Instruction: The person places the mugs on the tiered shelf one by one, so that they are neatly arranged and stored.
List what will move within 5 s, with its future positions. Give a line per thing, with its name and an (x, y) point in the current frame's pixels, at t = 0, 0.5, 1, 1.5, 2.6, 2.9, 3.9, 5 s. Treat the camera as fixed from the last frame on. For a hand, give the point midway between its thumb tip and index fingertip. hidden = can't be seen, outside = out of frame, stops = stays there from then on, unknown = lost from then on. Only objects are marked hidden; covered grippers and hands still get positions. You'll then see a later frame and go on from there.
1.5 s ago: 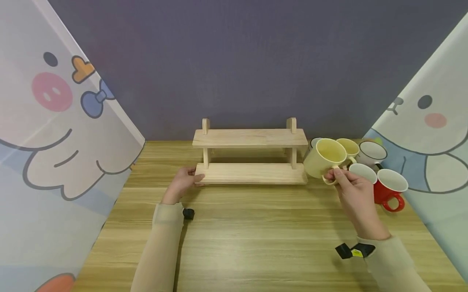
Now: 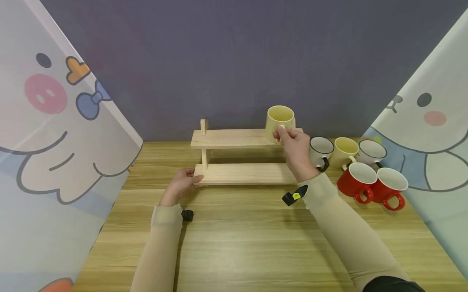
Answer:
red mug with white inside: (358, 179) (358, 179) (358, 179) (358, 179) (358, 179) (358, 179) (361, 182) (335, 173)
right hand: (279, 127) (280, 129) (298, 133) (330, 144) (376, 191) (372, 196) (371, 193) (344, 182)

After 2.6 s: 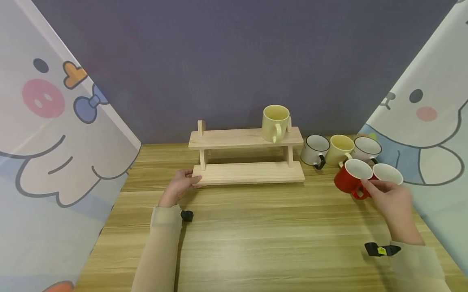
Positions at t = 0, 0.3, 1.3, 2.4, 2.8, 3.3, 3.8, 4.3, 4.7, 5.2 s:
red mug with white inside: (353, 176) (353, 176) (354, 176) (326, 165) (308, 165) (282, 165) (258, 156) (245, 140) (243, 127) (245, 124)
right hand: (372, 186) (368, 191) (367, 189) (340, 178) (321, 179) (294, 177) (268, 166) (247, 148) (243, 134) (241, 129)

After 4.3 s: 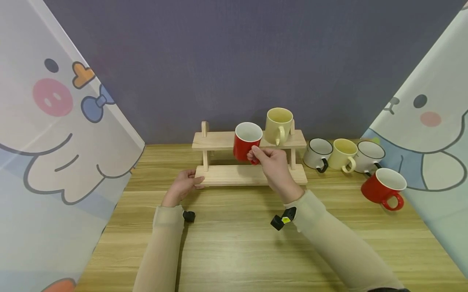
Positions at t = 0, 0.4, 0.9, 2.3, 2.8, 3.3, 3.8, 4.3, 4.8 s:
red mug with white inside: (248, 141) (247, 129) stops
right hand: (250, 150) (246, 136) (244, 131) (255, 139) (272, 146) (301, 148) (331, 152) (361, 156) (387, 164)

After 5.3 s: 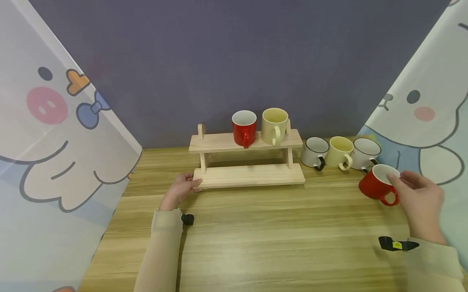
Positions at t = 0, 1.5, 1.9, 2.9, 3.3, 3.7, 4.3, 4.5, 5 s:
red mug with white inside: (380, 182) (381, 182) (381, 181) (334, 168) (309, 169) (284, 170) (244, 172) (232, 169) (216, 157)
right hand: (404, 176) (395, 196) (397, 194) (352, 182) (327, 181) (301, 181) (257, 181) (244, 178) (222, 167)

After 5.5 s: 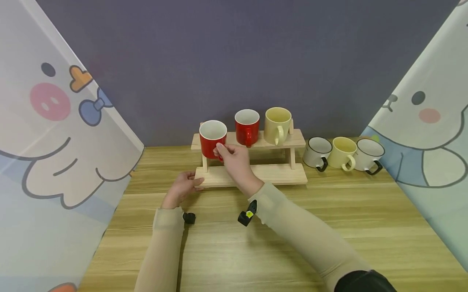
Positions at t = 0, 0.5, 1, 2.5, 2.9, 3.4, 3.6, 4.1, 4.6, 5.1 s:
red mug with white inside: (213, 139) (215, 131) stops
right hand: (213, 147) (212, 137) (210, 135) (218, 148) (227, 156) (251, 157) (264, 154) (301, 148) (329, 147) (336, 155)

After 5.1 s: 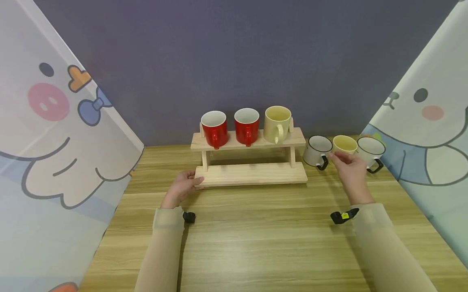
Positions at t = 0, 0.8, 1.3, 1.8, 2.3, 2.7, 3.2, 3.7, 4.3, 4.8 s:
white mug with black rim and handle: (317, 151) (317, 150) (317, 150) (317, 149) (324, 148) (324, 150) (306, 157) (285, 163) (278, 163) (278, 163)
right hand: (336, 154) (325, 158) (323, 158) (324, 155) (329, 155) (329, 158) (312, 167) (290, 175) (279, 175) (279, 177)

